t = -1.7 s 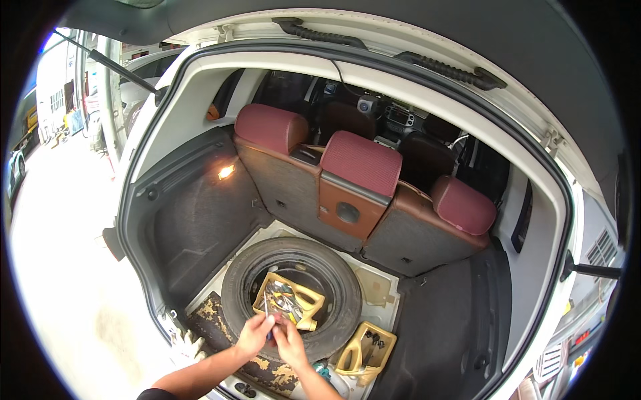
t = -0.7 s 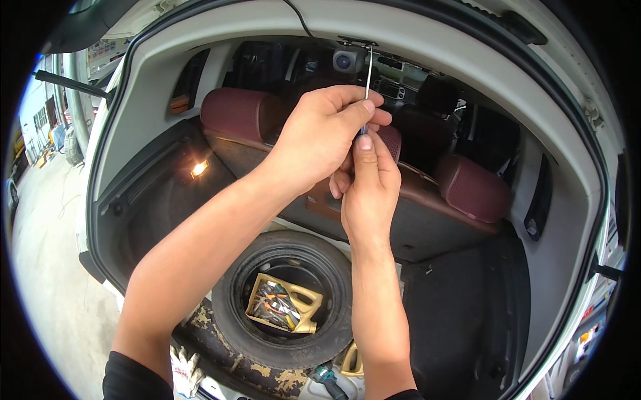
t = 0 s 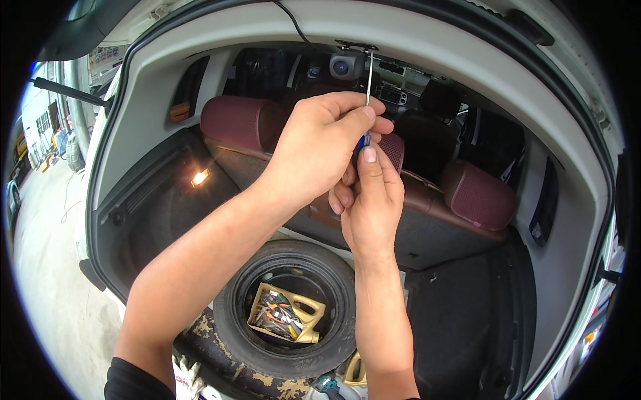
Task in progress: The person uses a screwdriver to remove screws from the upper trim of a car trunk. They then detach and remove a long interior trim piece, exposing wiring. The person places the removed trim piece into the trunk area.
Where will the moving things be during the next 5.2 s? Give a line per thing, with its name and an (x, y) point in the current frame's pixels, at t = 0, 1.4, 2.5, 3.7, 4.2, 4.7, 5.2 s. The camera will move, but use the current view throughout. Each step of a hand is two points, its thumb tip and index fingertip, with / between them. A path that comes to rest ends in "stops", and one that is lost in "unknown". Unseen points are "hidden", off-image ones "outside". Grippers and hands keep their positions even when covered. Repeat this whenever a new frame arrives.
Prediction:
small blue-handled screwdriver: (367, 112) (368, 111) (364, 113) (203, 374) (203, 376) (206, 378) (201, 352)
large green-handled screwdriver: hidden hidden hidden hidden hidden (284, 299) (306, 304)
left hand: (369, 110)/(375, 110) (366, 107)/(372, 106) (366, 125)/(366, 116) (198, 375)/(197, 373) (199, 377)/(197, 374) (201, 382)/(197, 379) (197, 356)/(196, 355)
right hand: (370, 147)/(346, 139) (374, 146)/(347, 140) (374, 154)/(338, 154) (309, 376)/(311, 377) (282, 305)/(291, 292) (280, 299)/(287, 293) (311, 345)/(298, 328)

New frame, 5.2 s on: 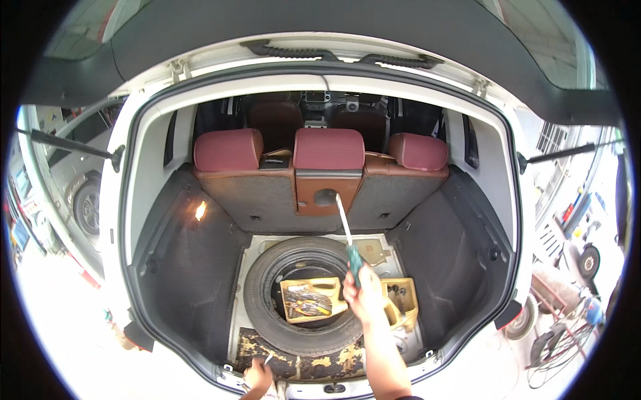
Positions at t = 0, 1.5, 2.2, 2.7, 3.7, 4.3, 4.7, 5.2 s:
small blue-handled screwdriver: (266, 360) (309, 97) (322, 106) (317, 53) hidden (310, 31) stops
large green-handled screwdriver: (351, 245) (361, 193) (360, 148) (323, 273) (343, 225) (353, 149) (352, 144) (351, 143)
left hand: (266, 366)/(264, 366) (330, 96)/(329, 100) (325, 110)/(318, 104) (319, 50)/(311, 47) (322, 42)/(307, 39) (313, 41)/(302, 41) stops
right hand: (367, 266)/(351, 265) (377, 217)/(359, 213) (376, 173)/(358, 172) (339, 286)/(333, 296) (359, 247)/(351, 242) (366, 175)/(352, 168) (365, 170)/(350, 164) (364, 170)/(350, 162)

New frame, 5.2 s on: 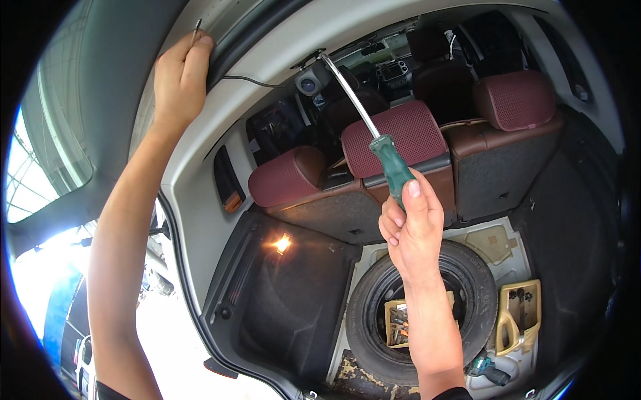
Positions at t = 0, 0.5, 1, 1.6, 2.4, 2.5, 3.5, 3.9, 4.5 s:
small blue-handled screwdriver: (196, 31) (197, 32) (198, 35) (202, 34) (205, 37) (203, 38) (208, 40) (209, 39) (212, 36)
large green-handled screwdriver: (378, 138) (373, 136) (364, 141) (369, 136) (372, 134) (372, 134) (375, 135) stops
right hand: (413, 181)/(392, 170) (415, 166)/(377, 181) (413, 179)/(374, 172) (414, 183)/(390, 168) (413, 178)/(394, 162) (412, 178)/(397, 161) (420, 181)/(404, 163) (413, 184)/(396, 164) (424, 187)/(403, 166)

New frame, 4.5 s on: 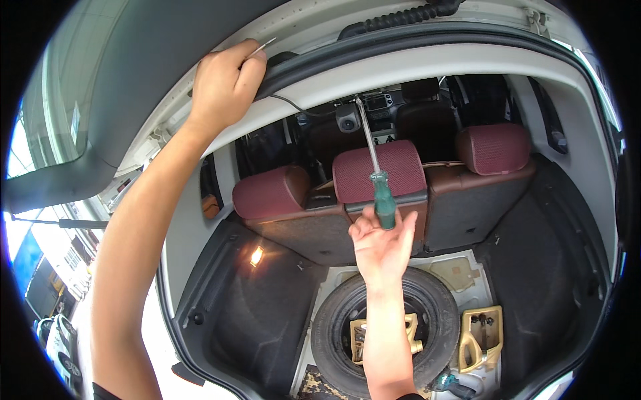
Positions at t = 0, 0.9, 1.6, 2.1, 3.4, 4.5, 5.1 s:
small blue-handled screwdriver: (258, 49) (312, 161) (345, 153) (351, 154) (312, 179) (314, 147) (320, 147)
large green-handled screwdriver: (377, 168) (385, 169) (384, 174) (382, 172) (358, 196) (359, 179) (363, 177)
left hand: (260, 54)/(256, 63) (336, 158)/(344, 143) (356, 140)/(354, 106) (360, 135)/(354, 107) (320, 156)/(330, 157) (342, 140)/(344, 140) (344, 137)/(344, 137)
right hand: (410, 217)/(394, 198) (412, 210)/(398, 202) (410, 219)/(393, 205) (403, 218)/(400, 204) (395, 237)/(371, 239) (379, 212)/(347, 216) (382, 212)/(360, 205)

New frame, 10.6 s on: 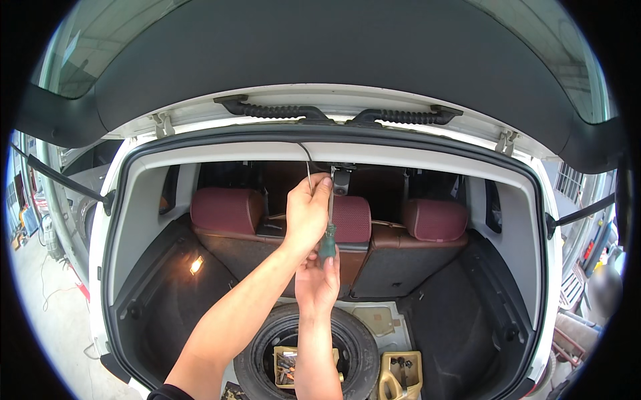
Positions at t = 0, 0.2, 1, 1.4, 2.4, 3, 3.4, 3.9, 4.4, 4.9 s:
small blue-handled screwdriver: (309, 183) (311, 183) (295, 196) (285, 203) (277, 220) (284, 228) (286, 228) (252, 314) (234, 375) outside
large green-handled screwdriver: (330, 220) (331, 222) (328, 237) (315, 258) (313, 286) (321, 284) (316, 280) (290, 339) outside outside
small black camera with bracket: (340, 183) (340, 183) (340, 183) (315, 212) (296, 233) (300, 229) (304, 225) (297, 221) stops
left hand: (327, 181)/(332, 183) (327, 181)/(334, 183) (312, 185)/(318, 188) (300, 184)/(310, 185) (294, 204)/(306, 204) (295, 205)/(306, 204) (294, 206)/(302, 206) (250, 287)/(260, 284) (232, 353)/(238, 350) outside
right hand: (342, 257)/(332, 244) (330, 261)/(331, 247) (341, 272)/(336, 260) (331, 295)/(316, 282) (338, 328)/(315, 321) (348, 323)/(325, 314) (344, 320)/(323, 310) (320, 366)/(304, 362) outside outside

